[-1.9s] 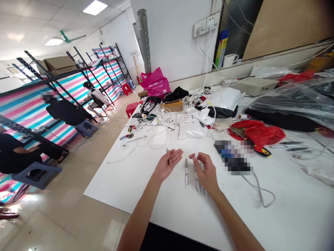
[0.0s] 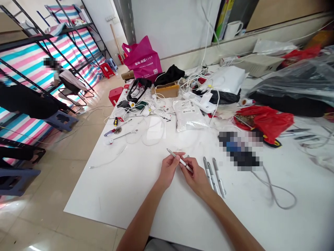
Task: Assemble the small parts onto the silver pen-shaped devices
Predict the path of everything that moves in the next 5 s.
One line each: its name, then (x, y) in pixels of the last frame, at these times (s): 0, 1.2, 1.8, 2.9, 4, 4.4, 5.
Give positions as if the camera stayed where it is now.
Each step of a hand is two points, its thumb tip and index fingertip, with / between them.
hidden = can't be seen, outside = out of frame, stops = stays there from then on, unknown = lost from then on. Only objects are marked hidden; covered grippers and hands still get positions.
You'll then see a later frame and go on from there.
silver-white marker pen: (183, 162) (182, 161) (180, 160) (180, 160) (176, 162) (176, 163) (173, 165)
left hand: (179, 156)/(184, 155) (181, 160)/(183, 158) (180, 159)/(184, 157) (179, 158)/(183, 157) (170, 153)/(174, 155) (169, 152)/(173, 151) (167, 151)/(170, 152)
right hand: (182, 166)/(182, 162) (183, 165)/(182, 166) (184, 165)/(181, 165) (183, 165)/(181, 164) (178, 168)/(179, 170) (178, 168)/(179, 172) (176, 174)/(173, 167)

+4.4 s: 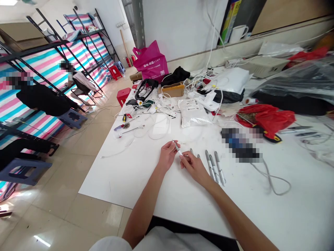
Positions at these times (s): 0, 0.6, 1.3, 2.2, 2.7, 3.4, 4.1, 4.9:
silver-white marker pen: (180, 152) (177, 154) (174, 158) (176, 156) (192, 158) (194, 159) stops
small grey pen cap: (175, 144) (173, 144) (174, 147) (175, 145) (191, 154) (193, 153) stops
grey-capped marker pen: (192, 151) (192, 151) (192, 151) (192, 151) (192, 151) (192, 151) (202, 171) (200, 166)
grey-capped marker pen: (199, 157) (199, 157) (199, 157) (199, 157) (199, 157) (199, 157) (209, 160) (208, 157)
grey-capped marker pen: (214, 168) (214, 168) (214, 168) (214, 168) (214, 168) (214, 168) (219, 161) (218, 157)
grey-capped marker pen: (220, 167) (220, 167) (220, 167) (220, 167) (220, 167) (220, 167) (226, 161) (225, 159)
left hand: (174, 142)/(177, 142) (172, 141)/(175, 142) (173, 142)/(177, 144) (179, 145)/(179, 143) (211, 169)/(206, 161) (199, 166)/(196, 160) (206, 191)/(206, 173) (206, 189)/(206, 170)
right hand: (181, 156)/(182, 161) (180, 162)/(177, 156) (177, 173)/(169, 162) (182, 172)/(179, 157) (224, 185)/(225, 173) (215, 186)/(215, 174) (215, 181)/(206, 172) (214, 182)/(207, 169)

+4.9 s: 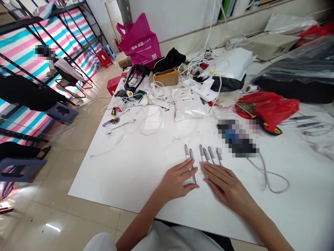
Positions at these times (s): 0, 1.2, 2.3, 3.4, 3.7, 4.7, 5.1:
silver-white marker pen: (187, 153) (184, 157) (182, 156) (163, 176) (163, 171) (173, 147) (174, 149)
small grey pen cap: (186, 149) (183, 153) (181, 151) hidden hidden (166, 139) (167, 140)
grey-capped marker pen: (193, 166) (191, 161) (191, 156) (190, 163) stops
grey-capped marker pen: (202, 155) (200, 161) (199, 157) (193, 146) (192, 144) (196, 166) (196, 166)
grey-capped marker pen: (207, 156) (206, 158) (206, 158) hidden hidden (201, 174) (201, 174)
grey-capped marker pen: (212, 156) (213, 164) (211, 162) hidden hidden hidden hidden
grey-capped marker pen: (220, 157) (225, 182) (206, 184) stops
left hand: (199, 188)/(200, 169) (184, 180)/(192, 167) (187, 177)/(189, 170) (171, 173)/(174, 169) (174, 167)/(176, 161) (167, 140)/(170, 139) (167, 141)/(171, 139)
right hand: (208, 181)/(201, 168) (194, 183)/(187, 172) (193, 177)/(181, 175) (192, 155)/(194, 153) (195, 153)/(194, 148) (202, 159)/(203, 145) (202, 155)/(207, 142)

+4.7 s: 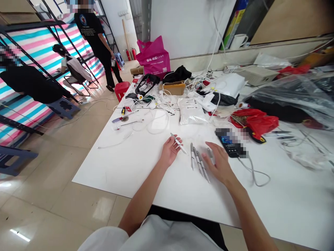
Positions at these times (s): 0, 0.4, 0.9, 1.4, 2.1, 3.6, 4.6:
silver-white marker pen: (179, 144) (179, 146) (179, 145) (188, 142) (188, 141) (187, 144) (188, 145)
small grey pen cap: (173, 137) (174, 138) (174, 138) (179, 138) (177, 138) (181, 141) (179, 141)
left hand: (174, 137)/(176, 137) (174, 138)/(177, 137) (174, 138)/(176, 137) (181, 139)/(180, 139) (174, 136)/(174, 136) (179, 138)/(179, 140) (176, 137)/(176, 139)
right hand: (203, 155)/(205, 144) (204, 153)/(208, 142) (205, 140)/(208, 133) (199, 149)/(196, 142) (202, 145)/(200, 139) (195, 149)/(194, 147) (205, 141)/(211, 135)

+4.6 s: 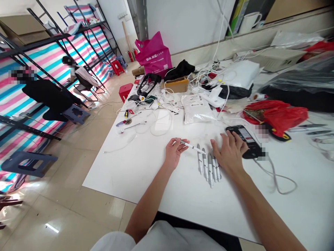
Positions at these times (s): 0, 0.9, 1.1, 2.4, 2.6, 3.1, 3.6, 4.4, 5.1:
silver-white marker pen: (193, 147) (181, 151) (182, 150) (182, 151) (183, 149) (183, 149) (183, 149) (183, 149) (187, 147)
left hand: (180, 139)/(180, 141) (181, 139)/(183, 140) (178, 138)/(185, 139) (181, 139)/(184, 138) (179, 138)/(187, 137) (185, 141)/(186, 139) stops
right hand: (213, 142)/(220, 135) (211, 143)/(222, 137) (212, 143)/(220, 137) (211, 143)/(220, 138) (210, 144)/(221, 138) (210, 143)/(215, 138) (211, 143)/(220, 139) (208, 143)/(212, 140) (203, 150)/(202, 145)

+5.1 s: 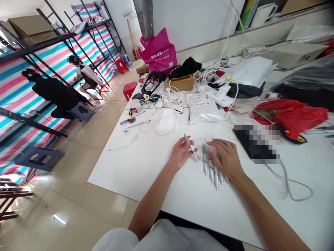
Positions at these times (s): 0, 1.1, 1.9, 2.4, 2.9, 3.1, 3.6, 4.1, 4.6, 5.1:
silver-white marker pen: (192, 148) (202, 146) (223, 150) (210, 154) (208, 156) (208, 159) (208, 160) (206, 161) (205, 160) (204, 159)
small grey pen cap: (186, 138) (192, 143) (186, 141) (193, 145) (196, 148) (196, 151) stops
left hand: (190, 143)/(190, 139) (195, 144)/(196, 142) (182, 138)/(185, 138) (190, 144)/(192, 142) (193, 146)/(196, 145) (189, 140)/(199, 139) (194, 144)/(203, 142) (194, 144)/(202, 142) (194, 144)/(202, 142) (196, 148)/(202, 147)
right hand: (209, 150)/(207, 145) (209, 152)/(202, 146) (218, 151)/(218, 149) (201, 153)/(201, 148) (197, 150)/(196, 148) (198, 153)/(196, 149) (198, 154)/(196, 152) stops

